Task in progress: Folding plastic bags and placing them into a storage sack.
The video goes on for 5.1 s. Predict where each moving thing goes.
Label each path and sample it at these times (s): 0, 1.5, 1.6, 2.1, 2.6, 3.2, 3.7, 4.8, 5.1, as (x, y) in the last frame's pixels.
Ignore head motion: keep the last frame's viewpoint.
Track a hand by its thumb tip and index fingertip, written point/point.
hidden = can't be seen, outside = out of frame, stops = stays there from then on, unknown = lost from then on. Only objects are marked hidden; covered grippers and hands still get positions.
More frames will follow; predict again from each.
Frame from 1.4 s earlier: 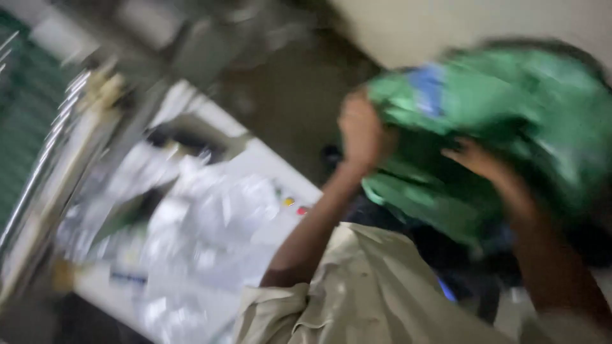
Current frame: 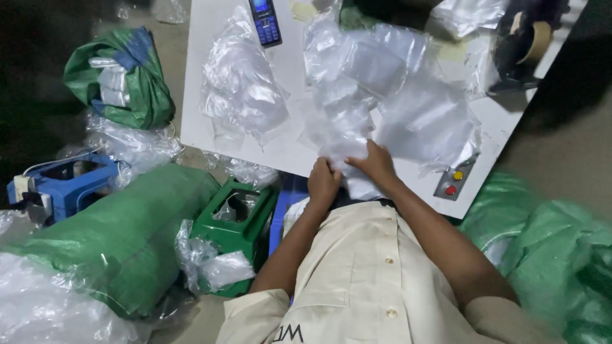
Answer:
stack of clear plastic bags: (342, 139) (373, 156) (373, 181) (375, 204) (369, 142) (400, 156) (399, 139) (403, 134) (417, 144)
clear plastic sleeve: hidden hidden hidden hidden hidden (263, 103) (271, 104) (395, 119) (412, 141)
left hand: (339, 169)/(329, 164) (362, 175)/(350, 161) (363, 194)/(352, 175) (378, 212)/(371, 176) (373, 142)/(372, 154) (270, 109)/(264, 113) (282, 111)/(276, 115) (385, 118)/(388, 124) (425, 136)/(418, 138)
right hand: (346, 160)/(366, 145) (372, 167)/(379, 146) (377, 187)/(382, 164) (393, 195)/(385, 188) (377, 156)/(384, 143) (388, 160)/(395, 149) (390, 144)/(401, 137) (424, 147)/(425, 144) (404, 160)/(402, 152)

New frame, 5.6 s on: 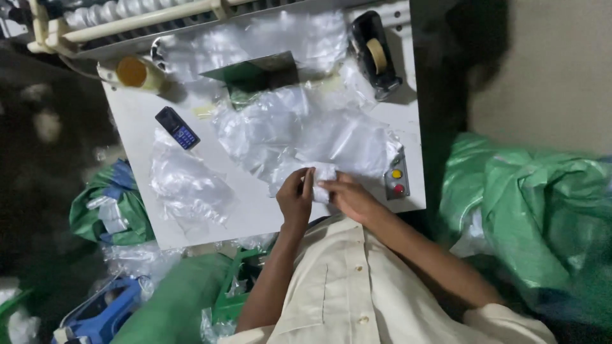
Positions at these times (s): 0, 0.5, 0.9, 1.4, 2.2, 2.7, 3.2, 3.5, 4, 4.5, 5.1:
stack of clear plastic bags: (322, 182) (280, 155) (260, 130) stops
stack of clear plastic bags: hidden hidden (317, 38) (319, 42) (340, 84) (336, 142) (285, 200) (296, 223) (288, 220) (272, 205) (273, 188)
stack of clear plastic bags: hidden hidden (187, 65) (192, 58) (259, 190) (236, 185) (231, 197) stops
clear plastic sleeve: (318, 180) (278, 153) (258, 132) hidden hidden hidden hidden hidden hidden hidden hidden
left hand: (311, 171)/(310, 171) (281, 167)/(275, 161) (203, 138)/(204, 139) (194, 58)/(195, 80) (252, 190)/(245, 187) (276, 190)/(267, 171) (295, 202)/(289, 209) (298, 239)/(292, 248) (295, 232)/(285, 220) (264, 188)/(273, 188) (203, 196)/(204, 198)
right hand: (315, 183)/(320, 176) (297, 156)/(295, 146) (338, 107)/(343, 96) (320, 31)/(346, 50) (343, 93)/(357, 91) (328, 154)/(333, 153) (303, 184)/(297, 181) (306, 220)/(309, 199) (309, 214)/(304, 208) (265, 205)/(271, 188) (271, 193)/(278, 176)

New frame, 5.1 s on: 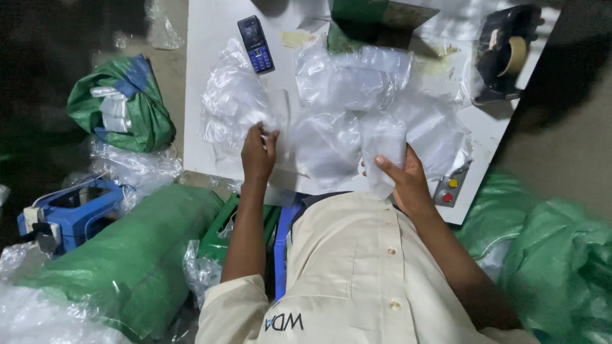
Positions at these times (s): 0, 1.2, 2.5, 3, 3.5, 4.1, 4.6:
stack of clear plastic bags: (384, 153) (396, 164) (370, 151) (341, 154) (353, 100) (364, 134) (364, 134)
clear plastic sleeve: (273, 115) (271, 109) (359, 140) (343, 149) (361, 95) (365, 126) (365, 126)
left hand: (268, 132)/(262, 134) (271, 123)/(265, 128) (362, 141)/(362, 143) (340, 152)/(343, 147) (309, 168)/(308, 166) (305, 165)/(301, 165) (316, 159)/(299, 161)
right hand: (371, 158)/(381, 143) (386, 158)/(394, 156) (367, 156)/(361, 148) (349, 159)/(341, 149) (389, 105)/(387, 90) (338, 160)/(340, 156) (326, 162)/(336, 146)

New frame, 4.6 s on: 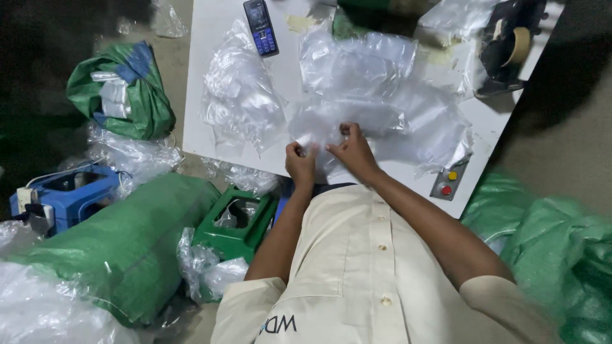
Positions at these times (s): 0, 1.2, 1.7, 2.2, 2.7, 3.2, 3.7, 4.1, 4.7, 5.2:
stack of clear plastic bags: (320, 132) (339, 147) (379, 183) (375, 151) (406, 161) (412, 151) (381, 141) (389, 145) (383, 132) (383, 113)
clear plastic sleeve: hidden hidden hidden hidden (265, 117) (267, 110) (346, 137) (359, 131) (370, 130) (368, 113)
left hand: (317, 148)/(300, 149) (334, 162)/(317, 147) (361, 191)/(354, 209) (361, 153)/(340, 147) (271, 117)/(264, 119) (268, 116)/(263, 117) (357, 138)/(354, 143) (351, 111)/(358, 126) (399, 140)/(392, 137) (395, 125)/(386, 116)
right hand: (328, 149)/(339, 133) (387, 119)/(389, 122) (391, 201)/(382, 177) (369, 163)/(373, 155) (390, 158)/(397, 152) (404, 150)/(413, 144) (370, 152)/(377, 141) (388, 152)/(398, 143) (389, 146)/(392, 134) (419, 120)/(414, 109)

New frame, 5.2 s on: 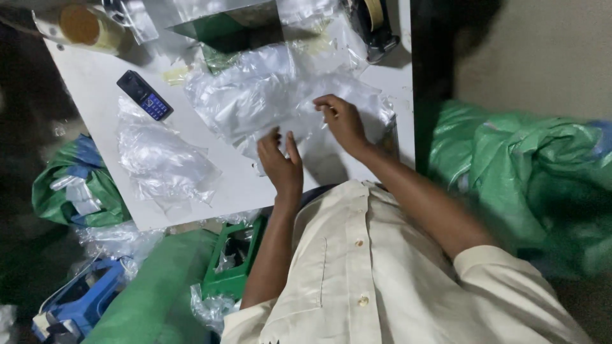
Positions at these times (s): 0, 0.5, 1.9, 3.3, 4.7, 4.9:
stack of clear plastic bags: (354, 110) (342, 116) (342, 135) (344, 170) (288, 162) (298, 156)
left hand: (292, 138)/(281, 132) (349, 141)/(338, 128) (316, 152)/(315, 144) (339, 190)/(319, 164) (256, 167)/(263, 166) (199, 178)/(194, 182)
right hand: (320, 116)/(311, 108) (336, 102)/(340, 79) (347, 136)/(359, 122) (344, 184)/(343, 164) (282, 174)/(284, 167) (292, 165)/(297, 153)

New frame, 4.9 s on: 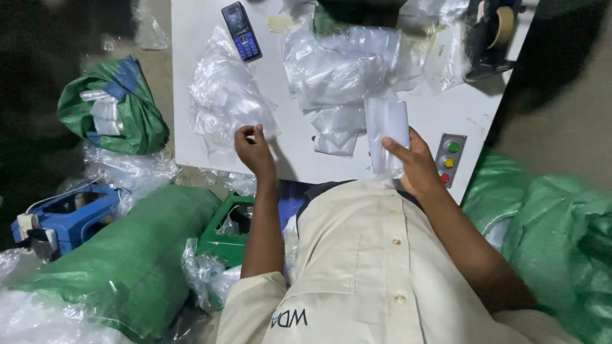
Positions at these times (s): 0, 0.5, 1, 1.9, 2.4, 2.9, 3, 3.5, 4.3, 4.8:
stack of clear plastic bags: (387, 134) (386, 140) (381, 139) (391, 160) (411, 148) (406, 147) (404, 148) (373, 110) (346, 68) (346, 68)
clear plastic sleeve: hidden (263, 120) (261, 111) (384, 149) (411, 148) (406, 147) (404, 148) (373, 110) (346, 68) (346, 68)
left hand: (263, 126)/(257, 128) (273, 130)/(264, 133) (263, 117)/(262, 120) (391, 137)/(385, 142) (441, 164)/(436, 163) (403, 177)/(406, 150) (405, 183)/(405, 153) (339, 96)/(337, 90) outside (292, 1)/outside
right hand: (381, 140)/(387, 131) (382, 143)/(389, 133) (377, 144)/(383, 133) (387, 166)/(386, 152) (417, 176)/(409, 173) (422, 150)/(425, 143) (412, 158)/(419, 147) (399, 116)/(398, 111) outside/(464, 18) (409, 2)/(445, 7)

